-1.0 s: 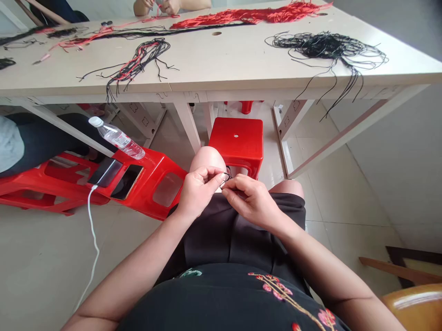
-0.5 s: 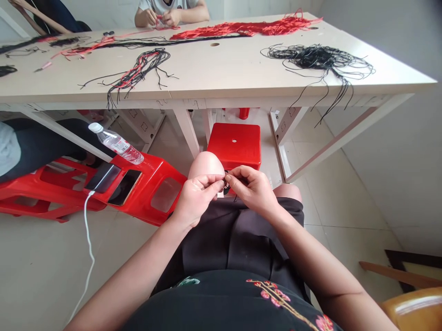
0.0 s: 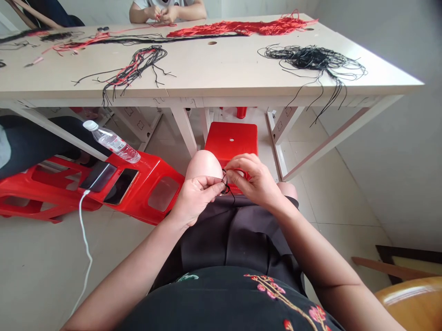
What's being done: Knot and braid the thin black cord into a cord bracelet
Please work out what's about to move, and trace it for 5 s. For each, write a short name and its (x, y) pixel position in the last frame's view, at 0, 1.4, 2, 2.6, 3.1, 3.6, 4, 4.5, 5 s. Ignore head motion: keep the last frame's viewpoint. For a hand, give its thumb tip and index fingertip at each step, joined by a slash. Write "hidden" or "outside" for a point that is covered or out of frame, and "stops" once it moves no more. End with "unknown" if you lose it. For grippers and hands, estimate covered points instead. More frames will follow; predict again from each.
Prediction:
thin black cord: (226, 185) (213, 194) (206, 210) (208, 181) (219, 172) (222, 174) (221, 175) (222, 179) (226, 178)
left hand: (228, 185)/(225, 184) (214, 198)/(215, 201) (210, 214)/(216, 210) (212, 179)/(211, 185) (219, 170)/(219, 176) (216, 170)/(217, 178) (219, 173)/(220, 182) (222, 172)/(222, 181) (225, 184)/(213, 171)
right hand: (231, 172)/(231, 176) (218, 196)/(212, 199) (214, 204)/(211, 209) (213, 189)/(216, 177) (217, 187)/(225, 171) (225, 184)/(229, 176) (225, 183)/(223, 179) (227, 185)/(224, 183) (232, 181)/(230, 186)

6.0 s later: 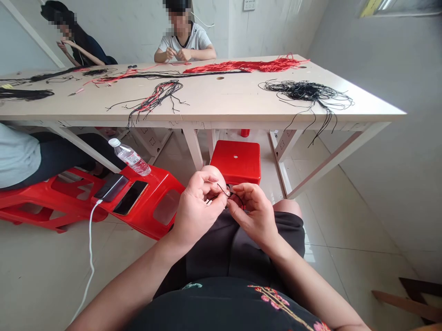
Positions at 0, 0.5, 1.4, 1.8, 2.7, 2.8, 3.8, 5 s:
thin black cord: (229, 193) (225, 193) (210, 207) (186, 198) (197, 187) (202, 191) (210, 193) (205, 212)
left hand: (225, 194)/(217, 182) (223, 195)/(217, 180) (202, 201)/(194, 195) (182, 190)/(178, 188) (194, 192)/(191, 185) (200, 194)/(196, 186) (210, 195)/(205, 181) (201, 214)/(202, 219)
right hand: (229, 202)/(232, 190) (229, 198)/(228, 198) (217, 209)/(217, 208) (227, 102)/(221, 106) (203, 185)/(206, 192) (209, 187)/(210, 193) (214, 194)/(215, 197) (210, 210)/(214, 220)

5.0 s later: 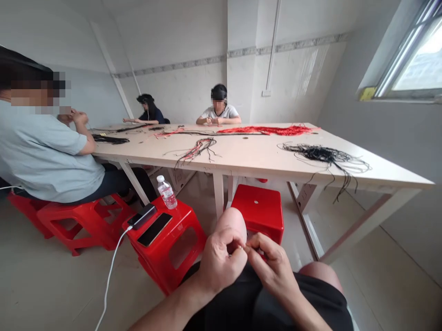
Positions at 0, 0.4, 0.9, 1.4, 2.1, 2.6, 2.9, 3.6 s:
thin black cord: (243, 248) (251, 238) (255, 241) (254, 240) (250, 240) (243, 247) (242, 249) (242, 262)
left hand: (240, 249)/(242, 254) (251, 242)/(250, 233) (254, 241)/(251, 234) (251, 241)/(253, 231) (248, 241)/(248, 234) (236, 249)/(249, 245) (236, 254)/(247, 247) (233, 266)/(250, 265)
right hand: (247, 248)/(250, 258) (255, 239)/(253, 240) (257, 241)/(258, 245) (258, 238)/(258, 245) (252, 242)/(251, 246) (243, 244)/(243, 254) (244, 248)/(245, 257) (242, 262)/(245, 272)

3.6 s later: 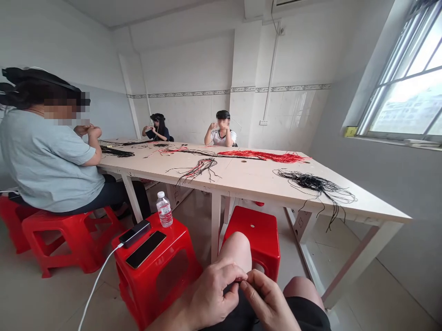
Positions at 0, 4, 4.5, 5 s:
thin black cord: (241, 282) (261, 261) (266, 262) (267, 264)
left hand: (232, 286)/(249, 285) (258, 265)/(256, 253) (263, 266)/(263, 255) (264, 267)/(265, 254)

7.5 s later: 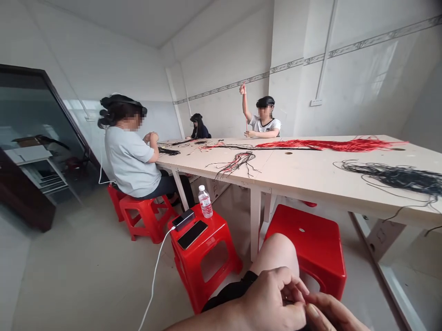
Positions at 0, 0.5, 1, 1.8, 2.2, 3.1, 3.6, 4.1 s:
thin black cord: (303, 303) (299, 298) (297, 296) (314, 280) (306, 276) (314, 292) (322, 278) (315, 283)
left hand: (308, 315)/(311, 299) (294, 300)/(304, 296) (294, 292)/(301, 289) (312, 280)/(308, 274) (306, 278)/(309, 273) (307, 291)/(318, 296) (323, 284)/(321, 269) (312, 285)/(326, 276)

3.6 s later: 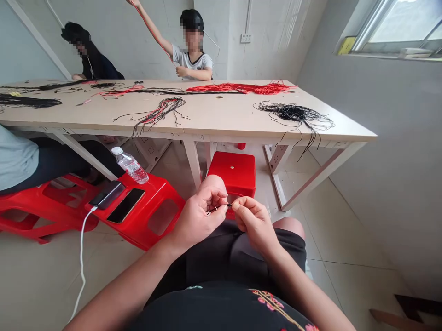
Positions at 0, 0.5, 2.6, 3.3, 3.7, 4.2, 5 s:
thin black cord: (228, 205) (223, 211) (207, 217) (209, 223) (211, 224) (207, 228) (212, 202)
left hand: (227, 209)/(227, 199) (221, 213)/(230, 202) (201, 221)/(205, 208) (203, 230)/(210, 219) (207, 232)/(214, 223) (210, 232)/(212, 229) (208, 203)/(206, 197)
right hand: (234, 203)/(235, 211) (226, 210)/(227, 219) unknown

